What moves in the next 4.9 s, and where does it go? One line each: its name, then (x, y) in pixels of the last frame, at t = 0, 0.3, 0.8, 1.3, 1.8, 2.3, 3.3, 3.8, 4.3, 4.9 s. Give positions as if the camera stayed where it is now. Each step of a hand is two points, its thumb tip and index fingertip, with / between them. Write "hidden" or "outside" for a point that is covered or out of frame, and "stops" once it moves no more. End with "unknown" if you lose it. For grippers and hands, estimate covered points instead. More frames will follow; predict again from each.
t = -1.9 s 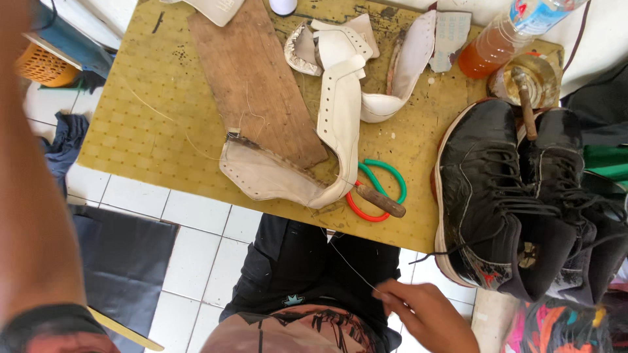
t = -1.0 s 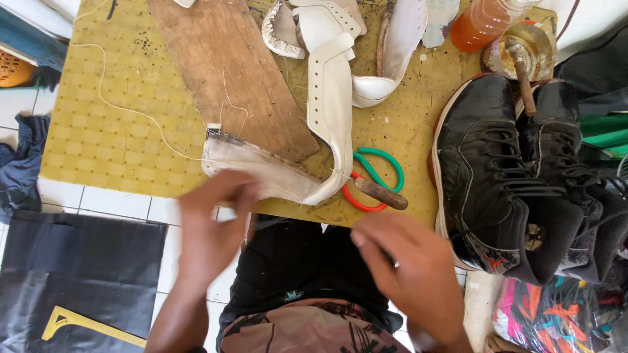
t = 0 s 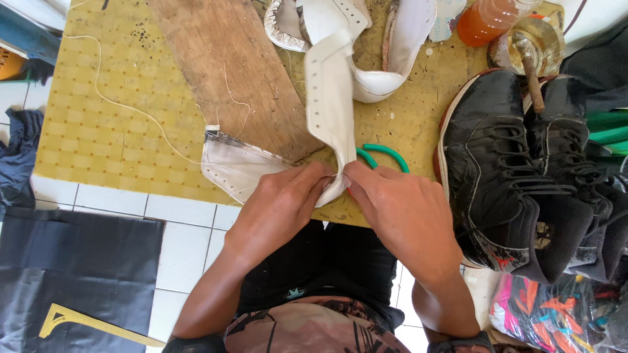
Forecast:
white leather shoe upper with eyelets: (336, 135) (336, 134) (330, 141) (331, 143) (330, 139) (300, 157) (291, 160) (291, 162) (295, 159) (296, 159)
white sewing thread: (336, 176) (361, 173) (358, 190) (428, 205) (378, 225) (358, 198) stops
left hand: (326, 185)/(325, 187) (326, 185)/(327, 176) (311, 180)/(326, 173) (302, 174)/(313, 164) (337, 199)/(331, 183) (334, 220)/(326, 215) (326, 226)/(319, 221) (324, 227)/(315, 216) (327, 228)/(318, 219) (330, 225)/(321, 221)
right hand: (349, 190)/(358, 187) (391, 186)/(378, 190) (379, 207)/(367, 201) (530, 260)/(555, 225) (414, 240)/(405, 207) (363, 243)/(359, 204) (345, 238)/(332, 221) (348, 237)/(332, 219) stops

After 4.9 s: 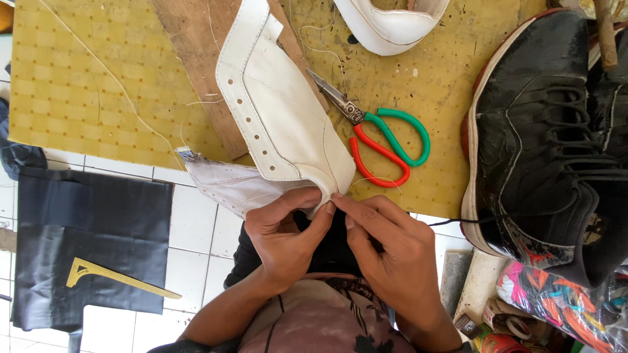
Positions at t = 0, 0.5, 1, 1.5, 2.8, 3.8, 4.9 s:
white leather shoe upper with eyelets: (292, 127) (297, 132) (317, 131) (301, 124) (303, 141) (282, 129) (282, 119)
wooden-handled stitching awl: hidden (376, 231) (380, 221) (382, 215) (371, 214) hidden hidden
white sewing thread: (365, 179) (365, 179) hidden hidden hidden hidden (348, 182)
left hand: (331, 207)/(321, 201) (335, 201)/(328, 200) (337, 197)/(338, 200) (324, 195)/(329, 185) (329, 199)/(330, 196) (324, 208)/(317, 193) (323, 200)/(318, 190)
right hand: (354, 220)/(337, 201) (359, 215)/(339, 204) (354, 208)/(346, 205) (358, 205)/(352, 199) (352, 203)/(347, 206) (348, 202)/(344, 197) (345, 227)/(335, 204)

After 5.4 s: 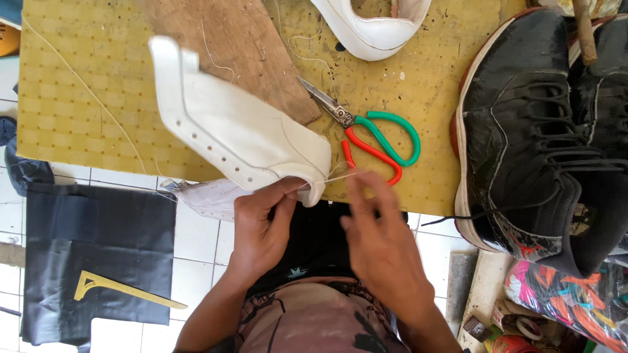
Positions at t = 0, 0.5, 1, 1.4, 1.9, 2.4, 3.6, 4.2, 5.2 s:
white leather shoe upper with eyelets: (255, 137) (242, 131) (242, 138) (239, 135) (235, 138) (233, 147) (234, 151) (233, 155) (233, 166)
white sewing thread: (339, 176) (350, 172) (307, 163) (311, 165) (309, 167) (310, 171) (342, 169) stops
left hand: (289, 195)/(306, 191) (242, 193)/(236, 210) (288, 190)/(289, 180) (297, 190)/(294, 180) (295, 182)/(294, 177) (297, 187)/(289, 177) (310, 198)/(301, 197) (308, 200)/(301, 197) (313, 204)/(304, 198)
right hand: (350, 221)/(353, 182) (387, 208)/(391, 187) (309, 177)/(307, 164) (318, 166)/(315, 174) (317, 169)/(316, 181) (315, 175)/(314, 184) (325, 204)/(314, 187) (328, 198)/(314, 184) (333, 201)/(314, 188)

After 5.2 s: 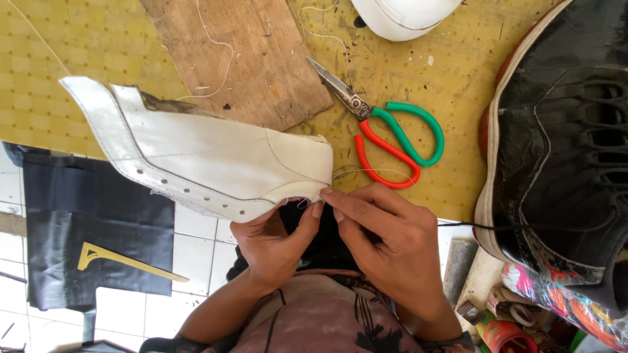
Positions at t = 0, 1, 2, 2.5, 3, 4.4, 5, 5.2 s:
white leather shoe upper with eyelets: (231, 162) (254, 156) (257, 145) (261, 148) (258, 127) (247, 122) (251, 120) (239, 128)
wooden-handled stitching awl: (368, 231) (373, 216) (375, 220) (366, 215) (358, 211) (374, 235) hidden hidden
white sewing thread: (358, 171) (358, 171) (358, 171) (358, 171) (294, 207) (328, 210) (359, 174) (377, 183)
left hand: (320, 206)/(310, 200) (327, 207)/(302, 195) (306, 209)/(304, 197) (287, 207)/(294, 201) (312, 200)/(312, 194) (313, 199)/(302, 194) (306, 201)/(281, 214) (276, 202)/(270, 225)
right hand: (344, 211)/(324, 197) (341, 201)/(329, 200) (347, 205)/(335, 202) (347, 207)/(341, 205) (341, 199)/(338, 199) (333, 247)/(339, 196) (386, 208)/(389, 170) (429, 200)/(437, 173)

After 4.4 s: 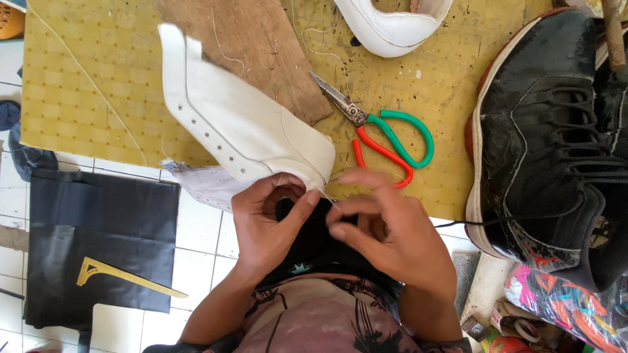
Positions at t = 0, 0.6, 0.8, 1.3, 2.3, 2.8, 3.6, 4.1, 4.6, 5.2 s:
white leather shoe upper with eyelets: (257, 127) (261, 125) (251, 131) (241, 130) (252, 125) (241, 125) (227, 144) (226, 182) (225, 183) (222, 187)
white sewing thread: (330, 200) (356, 169) (372, 175) (319, 183) (326, 178) (324, 181) (338, 180) stops
left hand: (315, 197)/(305, 192) (309, 198)/(286, 210) (283, 197)/(277, 219) (249, 202)/(250, 234) (303, 184)/(303, 183) (304, 199)/(295, 189) (301, 199)/(292, 193) (304, 226)/(292, 228) (307, 227)/(294, 229) (310, 226)/(295, 222)
right hand: (334, 237)/(339, 191) (382, 203)/(383, 166) (420, 193)/(426, 170) (323, 187)/(321, 188) (338, 181)/(329, 193) (333, 185)/(330, 193) (338, 234)/(321, 210) (320, 236)/(311, 224) (322, 228)/(309, 217) (325, 231)/(309, 218)

